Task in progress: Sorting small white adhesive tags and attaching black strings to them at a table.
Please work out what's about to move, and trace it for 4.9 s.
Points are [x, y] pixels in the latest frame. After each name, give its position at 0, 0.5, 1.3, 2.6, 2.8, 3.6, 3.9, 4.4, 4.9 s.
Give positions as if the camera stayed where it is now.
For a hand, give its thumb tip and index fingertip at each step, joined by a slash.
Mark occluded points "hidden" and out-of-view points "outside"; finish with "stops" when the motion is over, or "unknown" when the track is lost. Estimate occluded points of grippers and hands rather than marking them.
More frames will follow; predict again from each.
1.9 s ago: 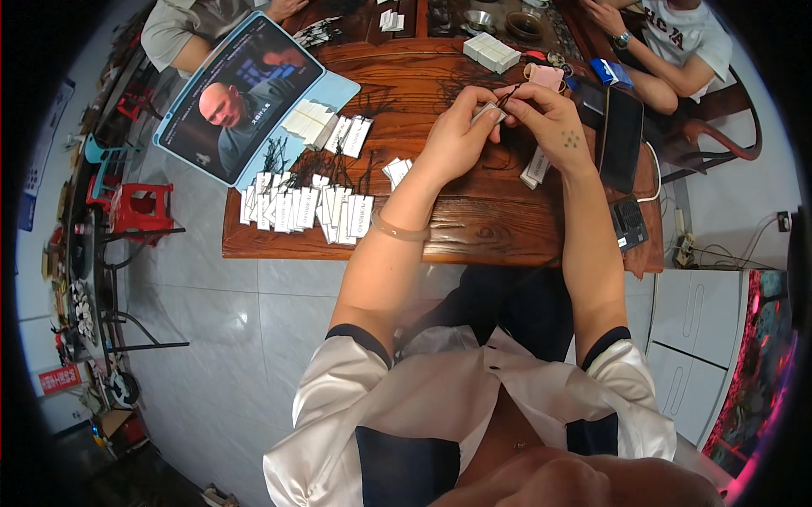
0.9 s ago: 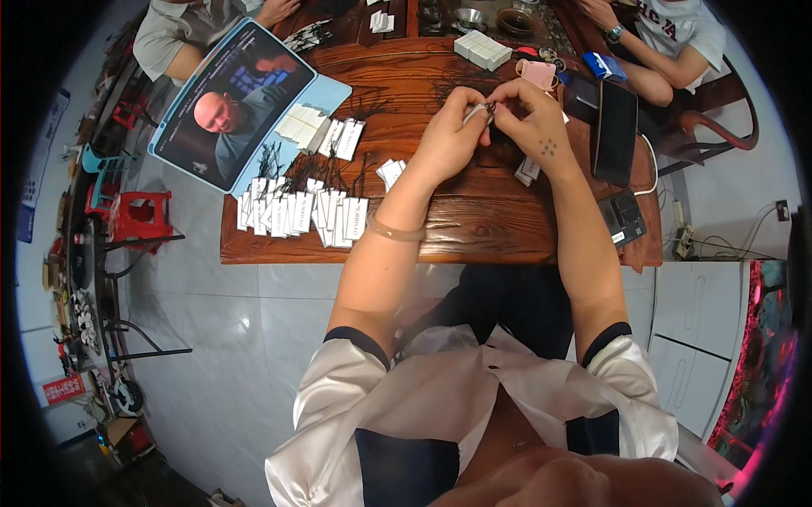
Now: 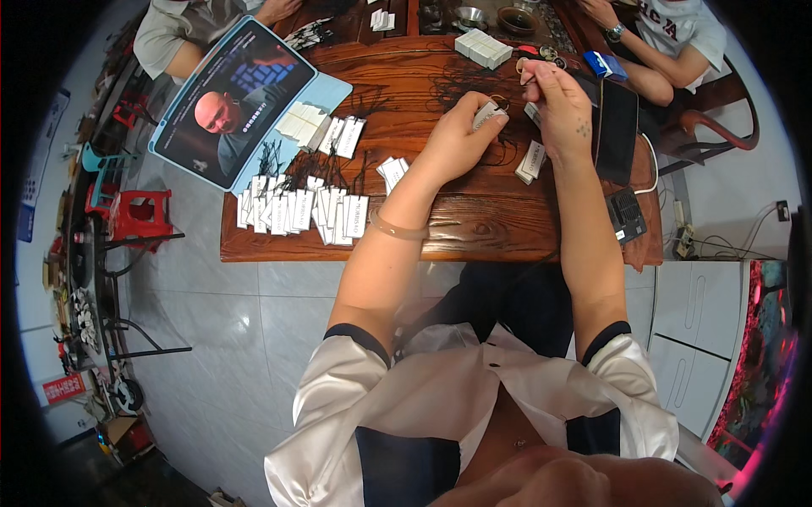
white paper tag: [488, 115] [480, 108] [484, 107] [464, 97] [479, 104] [483, 107] hidden hidden hidden
black string: [502, 101] [496, 101] [503, 93] [486, 100] [497, 101] [508, 92] [513, 94] [500, 100] [477, 101]
left hand: [498, 114]/[492, 111] [489, 108]/[487, 108] [497, 110]/[492, 108] [474, 93]/[474, 96] [489, 104]/[487, 106] [487, 106]/[478, 88] [492, 107]/[483, 85] [478, 103]/[482, 99] [473, 93]/[473, 92]
right hand: [544, 66]/[524, 62] [504, 86]/[485, 87] [509, 86]/[496, 92] [497, 89]/[492, 110] [500, 89]/[486, 91] [502, 92]/[500, 86] [489, 101]/[487, 96] [510, 86]/[508, 80] [481, 120]/[481, 108]

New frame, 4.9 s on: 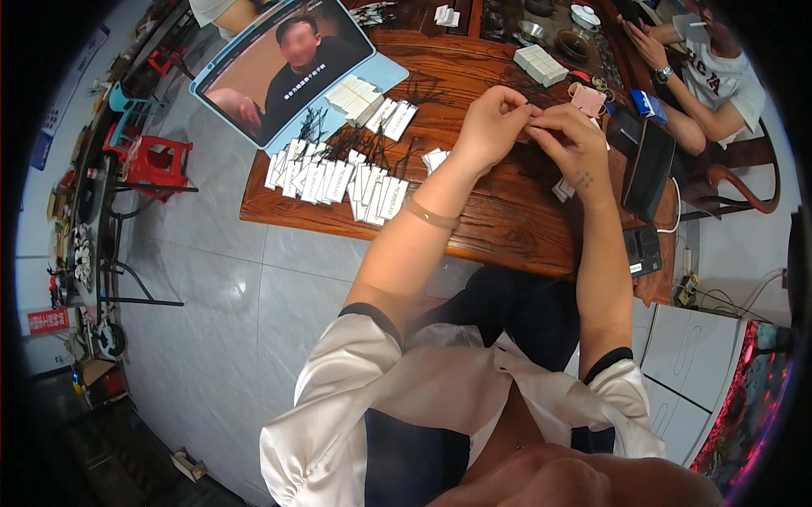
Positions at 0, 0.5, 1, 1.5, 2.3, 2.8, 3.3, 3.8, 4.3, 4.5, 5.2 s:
white paper tag: hidden [538, 148] hidden hidden [524, 150] hidden hidden hidden hidden hidden [521, 122]
black string: [532, 113] [548, 122] [552, 118] [538, 117] [550, 125] [544, 118] stops
left hand: [530, 105]/[529, 104] [543, 122]/[544, 123] [543, 115]/[545, 116] [535, 115]/[536, 119] [543, 128]/[544, 129] [539, 116]/[540, 118] [536, 110]/[540, 112] [531, 110]/[540, 108] [541, 118]/[544, 116] stops
right hand: [534, 132]/[536, 120] [554, 129]/[554, 123] [572, 111]/[572, 108] [540, 132]/[543, 127] [552, 138]/[558, 133] [543, 129]/[553, 120] [547, 122]/[554, 113] [554, 112]/[556, 106] [567, 104]/[566, 101] [570, 103]/[566, 98] [566, 104]/[552, 97]

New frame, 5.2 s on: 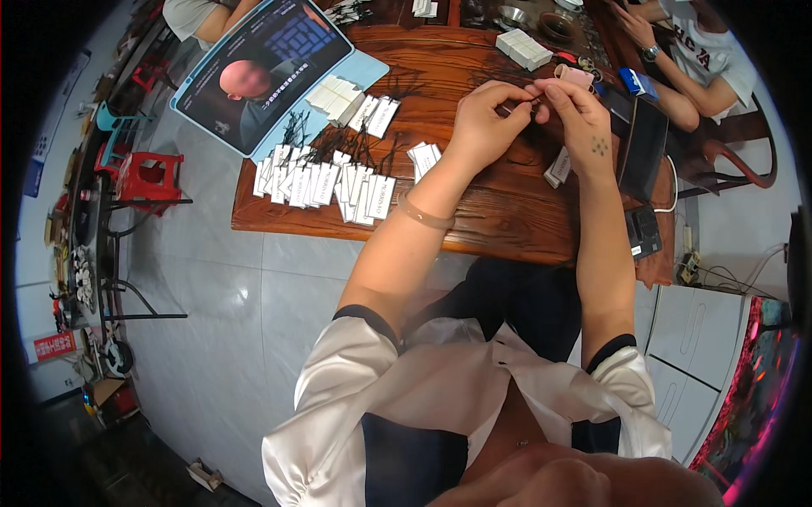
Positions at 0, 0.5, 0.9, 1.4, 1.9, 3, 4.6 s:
white paper tag: [506, 109] [496, 110] [493, 107] [498, 110] [503, 116] [519, 110] [441, 80]
black string: [535, 101] [531, 100] [527, 92] [528, 94] [538, 102] [550, 94] hidden
left hand: [526, 107]/[526, 96] [520, 102]/[519, 96] [514, 100]/[514, 93] [519, 106]/[518, 100] [528, 112]/[529, 104] [527, 115]/[517, 100] [456, 64]/[459, 60]
right hand: [551, 87]/[536, 81] [555, 84]/[538, 77] [537, 91]/[526, 85] [532, 94]/[527, 93] [546, 88]/[531, 85] [537, 100]/[534, 103] [505, 113]/[511, 85]

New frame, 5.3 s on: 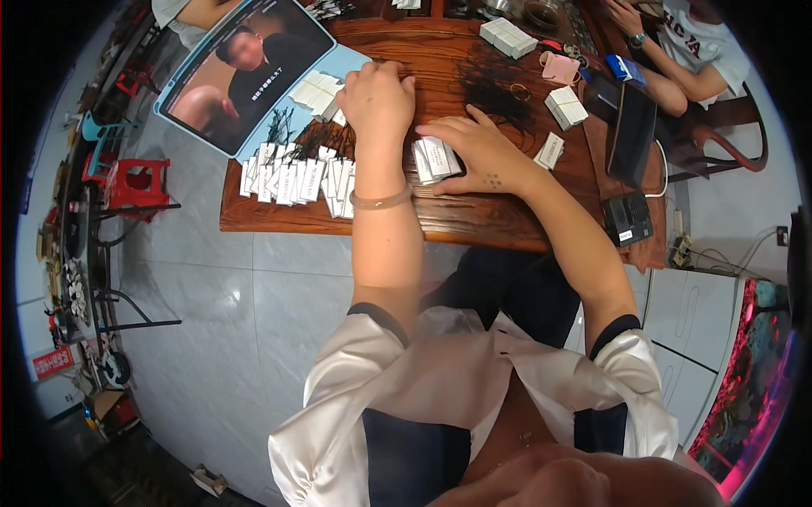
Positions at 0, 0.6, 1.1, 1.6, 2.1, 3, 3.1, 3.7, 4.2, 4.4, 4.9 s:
stack of white tags: [435, 158] [434, 167] [472, 146] [475, 146] [480, 151] stops
white paper tag: hidden hidden hidden hidden [507, 95] [482, 81] [479, 80] [517, 89] [513, 100] [510, 88] [500, 91]
left hand: [404, 76]/[395, 72] [421, 54]/[412, 49] [437, 59]/[429, 54] [443, 61]/[437, 57] [494, 82]/[492, 83] [486, 70]/[493, 74] [484, 69]/[491, 74] [517, 103]/[502, 88] [523, 109]/[514, 92] [518, 100]/[515, 86] [512, 96]/[519, 96]
right hand: [439, 186]/[424, 134] [433, 188]/[416, 164] [473, 166]/[458, 115] [494, 170]/[474, 116] [497, 118]/[505, 59] [554, 169]/[558, 126] [553, 168]/[557, 125] [518, 97]/[520, 71] [525, 97]/[521, 91] [518, 100]/[522, 75] [499, 124]/[508, 74]

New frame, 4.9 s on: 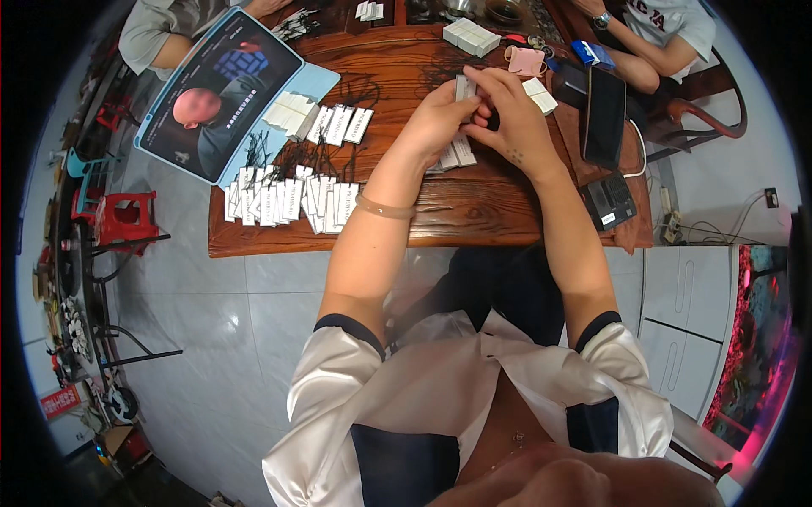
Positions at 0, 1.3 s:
white paper tag: [464, 91] [411, 77]
left hand: [477, 96]/[484, 95] [421, 70]/[427, 72]
right hand: [467, 125]/[469, 73] [524, 81]/[525, 71]

